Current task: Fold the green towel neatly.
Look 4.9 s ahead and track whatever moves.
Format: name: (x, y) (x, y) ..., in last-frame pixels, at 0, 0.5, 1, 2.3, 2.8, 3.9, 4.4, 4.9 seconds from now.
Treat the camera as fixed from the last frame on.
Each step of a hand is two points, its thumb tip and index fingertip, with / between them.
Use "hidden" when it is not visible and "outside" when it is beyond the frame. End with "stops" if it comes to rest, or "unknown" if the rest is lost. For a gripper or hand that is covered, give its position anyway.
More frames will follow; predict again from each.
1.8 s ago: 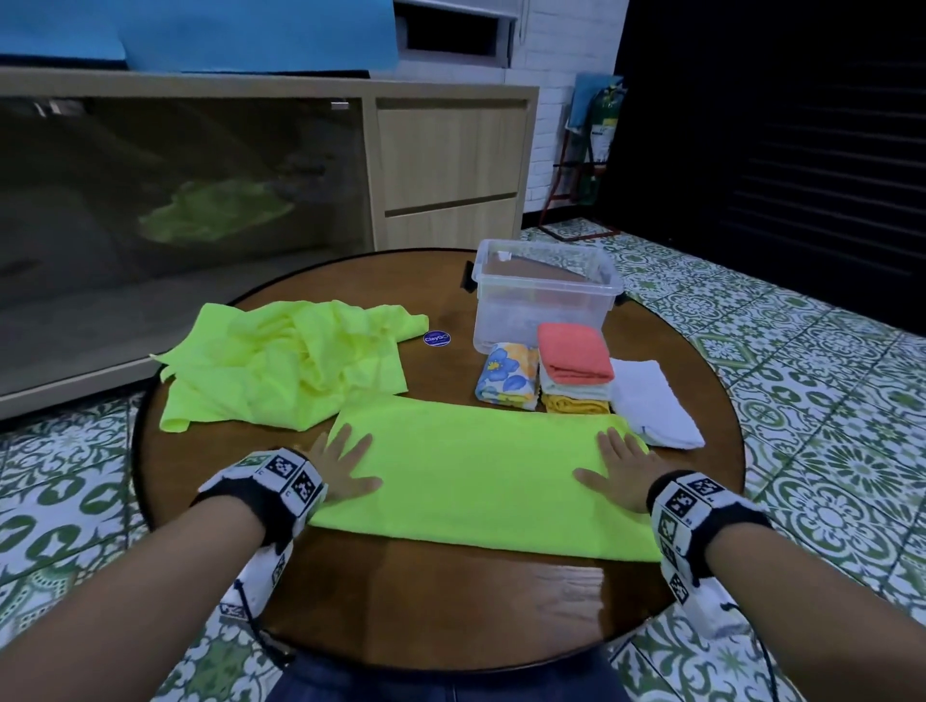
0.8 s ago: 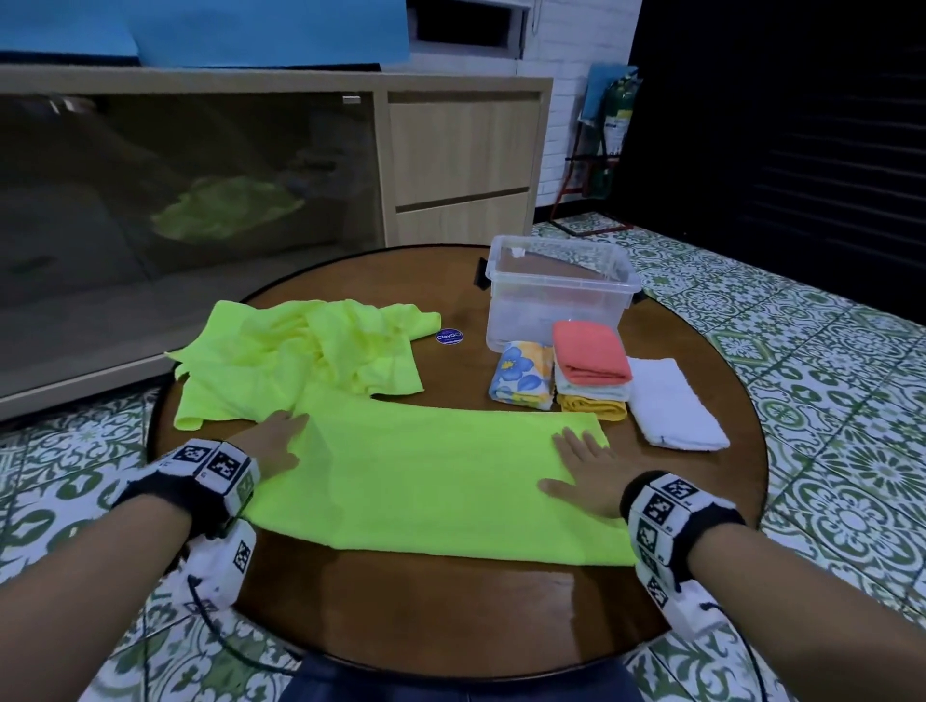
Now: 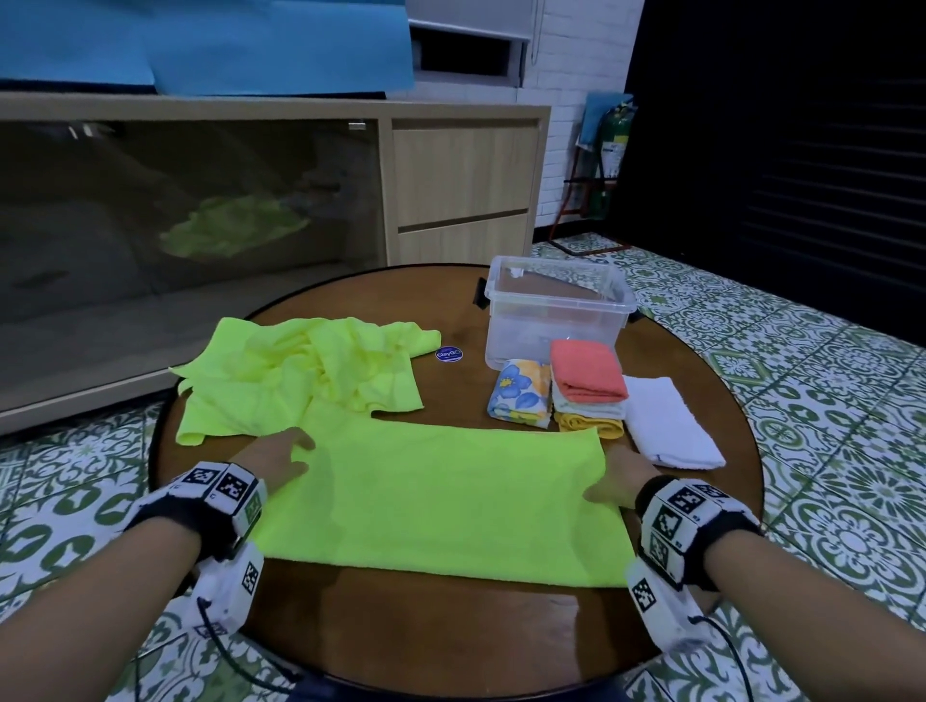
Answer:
neon green towel: (441, 495) (446, 493) (458, 475) (458, 494) (462, 491) (461, 469) (468, 485) (464, 483)
left hand: (303, 464)/(305, 441) (291, 461)/(305, 447) (292, 429)/(298, 406) (312, 461)/(276, 487) (303, 459)/(284, 470) (306, 442)/(292, 429) (312, 452)/(319, 427) (445, 495)/(434, 447)
right hand: (585, 492)/(607, 472) (605, 472)/(609, 447) (626, 441)/(628, 413) (600, 474)/(635, 489) (612, 470)/(624, 479) (614, 456)/(628, 470) (610, 459)/(618, 438) (504, 487)/(511, 449)

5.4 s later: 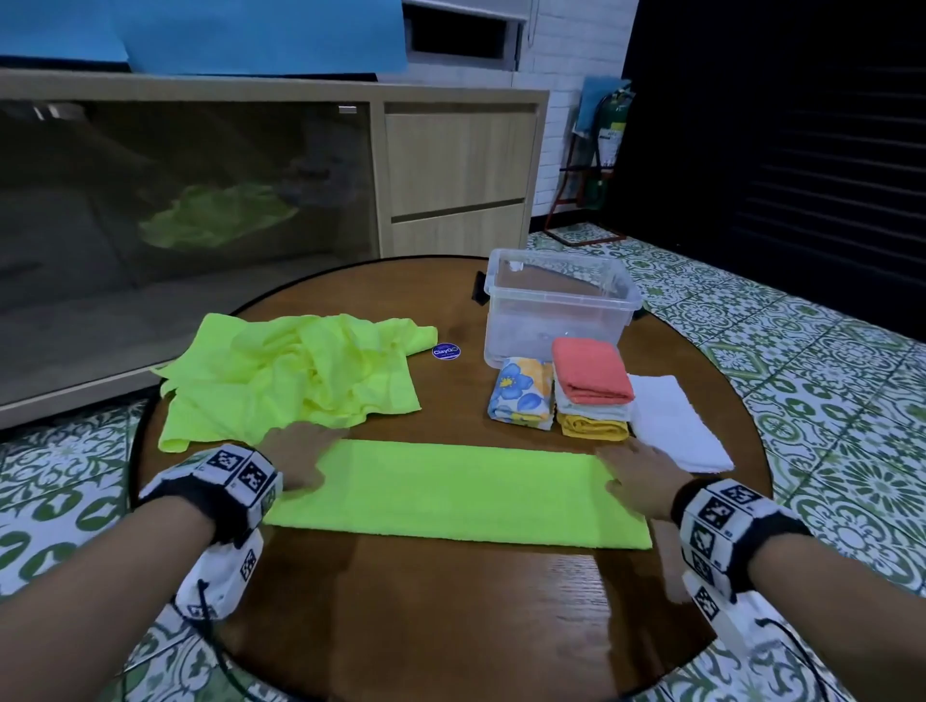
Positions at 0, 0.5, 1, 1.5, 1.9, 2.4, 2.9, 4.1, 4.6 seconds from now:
neon green towel: (463, 492) (457, 426) (458, 497) (458, 497) (459, 489) (462, 494) (462, 494) (474, 494) (481, 496)
left hand: (328, 477)/(345, 425) (278, 428)/(292, 419) (389, 457)/(403, 430) (344, 475)/(328, 453) (311, 448)/(285, 439) (316, 446)/(326, 407) (438, 489)/(418, 445) (319, 486)/(276, 488) (392, 468)/(375, 450)
right hand: (601, 479)/(587, 438) (630, 435)/(625, 427) (528, 458)/(527, 431) (571, 480)/(574, 453) (603, 448)/(613, 439) (596, 439)/(591, 406) (517, 498)/(536, 451) (353, 522)/(374, 465) (418, 450)/(418, 458)

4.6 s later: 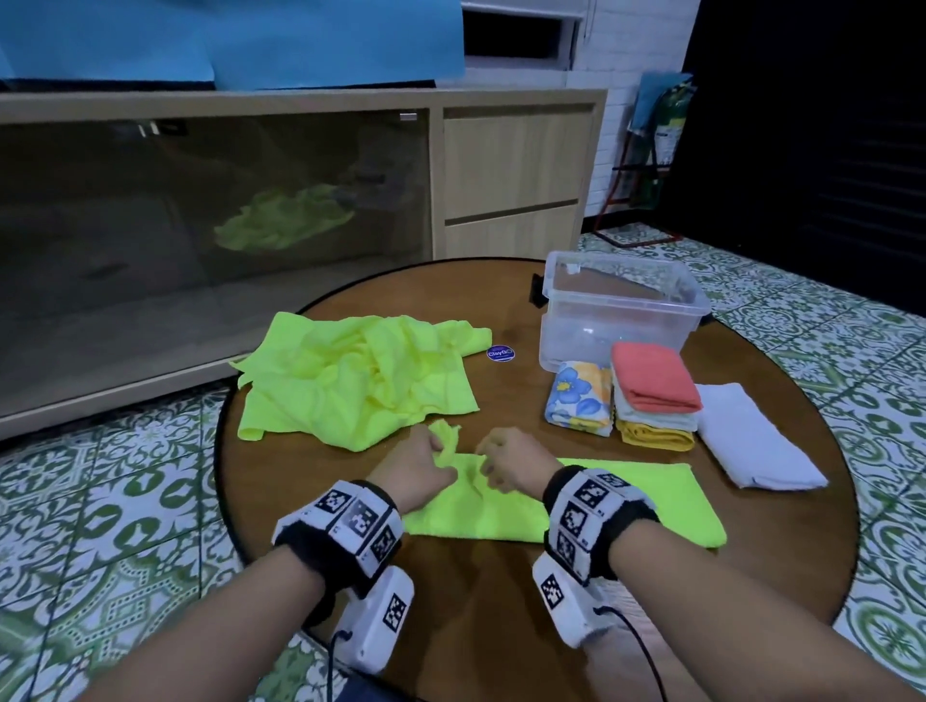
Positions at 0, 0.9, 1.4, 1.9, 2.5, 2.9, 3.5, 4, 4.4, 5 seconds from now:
neon green towel: (543, 499) (558, 498) (583, 498) (583, 498) (583, 498) (574, 495) (477, 465) (510, 477) (510, 477) (502, 475)
left hand: (454, 467)/(438, 448) (487, 490)/(469, 439) (499, 506)/(474, 452) (486, 516)/(467, 443) (484, 527)/(492, 473) (475, 486)/(445, 435) (427, 408)/(421, 397) (521, 483)/(520, 431) (518, 467)/(506, 430) (489, 452)/(438, 428)
right hand: (479, 450)/(476, 458) (505, 464)/(519, 472) (501, 484)/(495, 430) (483, 509)/(504, 453) (506, 535)/(500, 478) (493, 520)/(510, 466) (508, 517)/(488, 469) (533, 536)/(514, 481) (537, 547)/(522, 478) (560, 481)/(563, 486)

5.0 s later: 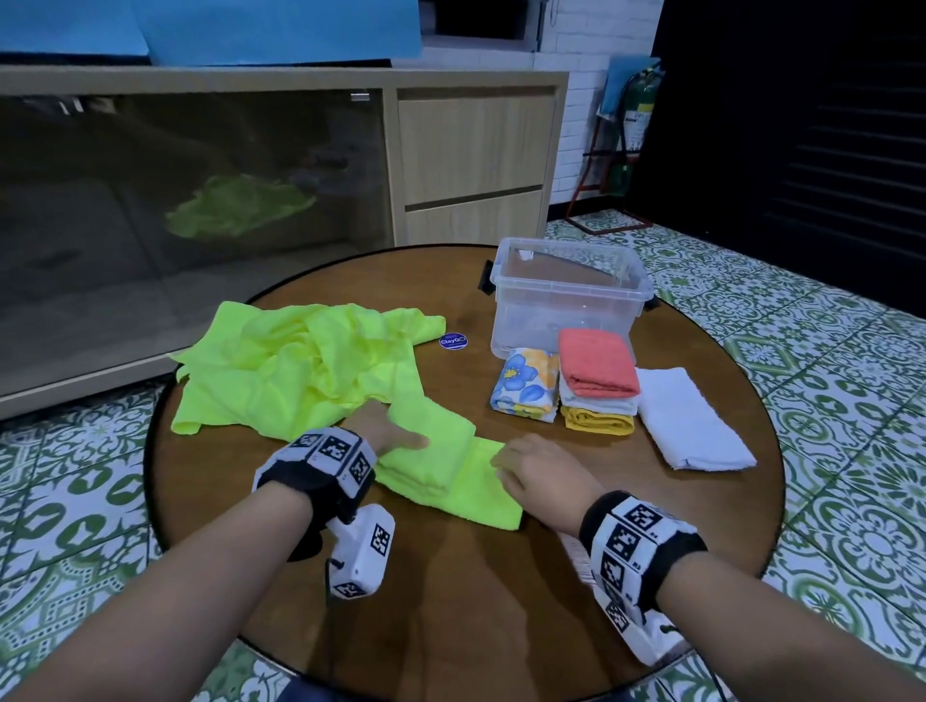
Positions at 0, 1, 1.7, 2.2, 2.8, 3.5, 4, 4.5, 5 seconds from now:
neon green towel: (441, 463) (517, 455) (506, 447) (438, 391) (470, 377) (461, 383) stops
neon green towel: (307, 365) (307, 365) (307, 365) (307, 365) (307, 365) (291, 349) (301, 323) (378, 296) (369, 262)
left hand: (430, 440)/(383, 418) (538, 448)/(511, 450) (499, 415)/(491, 445) (415, 359)/(400, 353) (490, 374)/(478, 349) (376, 319)/(348, 307) (410, 279)/(403, 295) (402, 183)/(424, 179) (357, 29)/(382, 12)
right hand: (495, 468)/(501, 473) (542, 442)/(542, 432) (507, 462)/(517, 426) (501, 410)/(500, 372) (504, 395)/(506, 366) (501, 378)/(490, 356) (458, 333)/(441, 311) (414, 319)/(427, 314) (418, 286)/(443, 223)

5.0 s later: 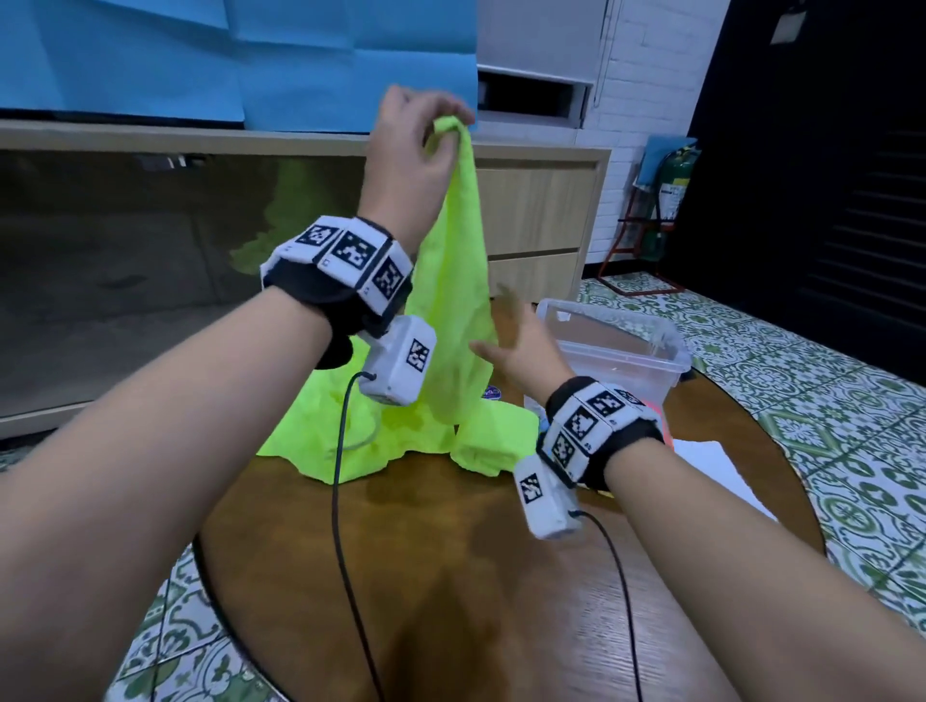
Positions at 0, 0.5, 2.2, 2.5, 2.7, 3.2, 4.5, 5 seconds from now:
neon green towel: (434, 326) (424, 361) (508, 519) (503, 545) (507, 539) (504, 543) (508, 503) (511, 497)
left hand: (445, 134)/(467, 121) (333, 134)/(353, 119) unknown
right hand: (467, 345)/(494, 289) (583, 356)/(584, 367) (685, 487)/(695, 493) (679, 500)/(677, 513) (671, 493)/(675, 500) (649, 508)/(655, 521) (676, 474)/(663, 468) (682, 449)/(678, 451)

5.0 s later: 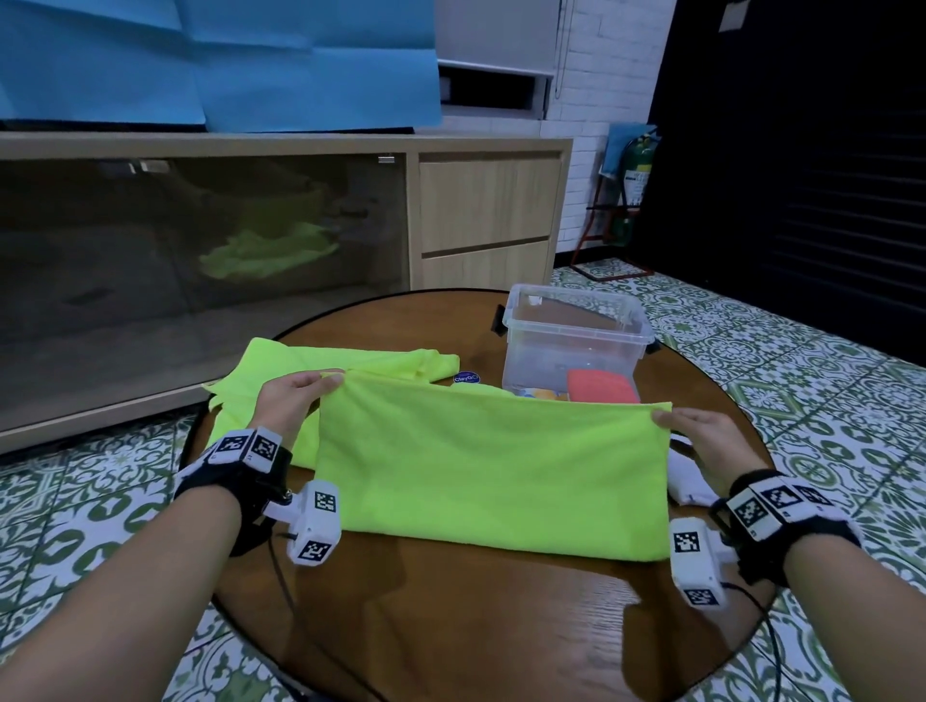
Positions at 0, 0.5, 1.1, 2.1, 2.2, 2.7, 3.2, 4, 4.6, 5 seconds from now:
neon green towel: (492, 469) (485, 461) (481, 462) (494, 442) (497, 462) (492, 499) (492, 499) (503, 442) (506, 408) (495, 477)
left hand: (342, 378)/(339, 373) (333, 376)/(337, 370) (332, 381)/(331, 366) (306, 360)/(315, 347) (324, 373)/(332, 365) (472, 474)/(464, 432) (447, 525)/(415, 467) (353, 395)/(365, 374) (325, 313)/(335, 304) (327, 378)/(303, 365)
right hand: (648, 413)/(645, 415) (650, 406)/(648, 401) (642, 415)/(647, 408) (689, 382)/(677, 373) (675, 389)/(668, 387) (513, 494)/(520, 446) (539, 526)/(560, 480) (656, 399)/(652, 398) (717, 323)/(699, 315) (692, 409)/(668, 392)

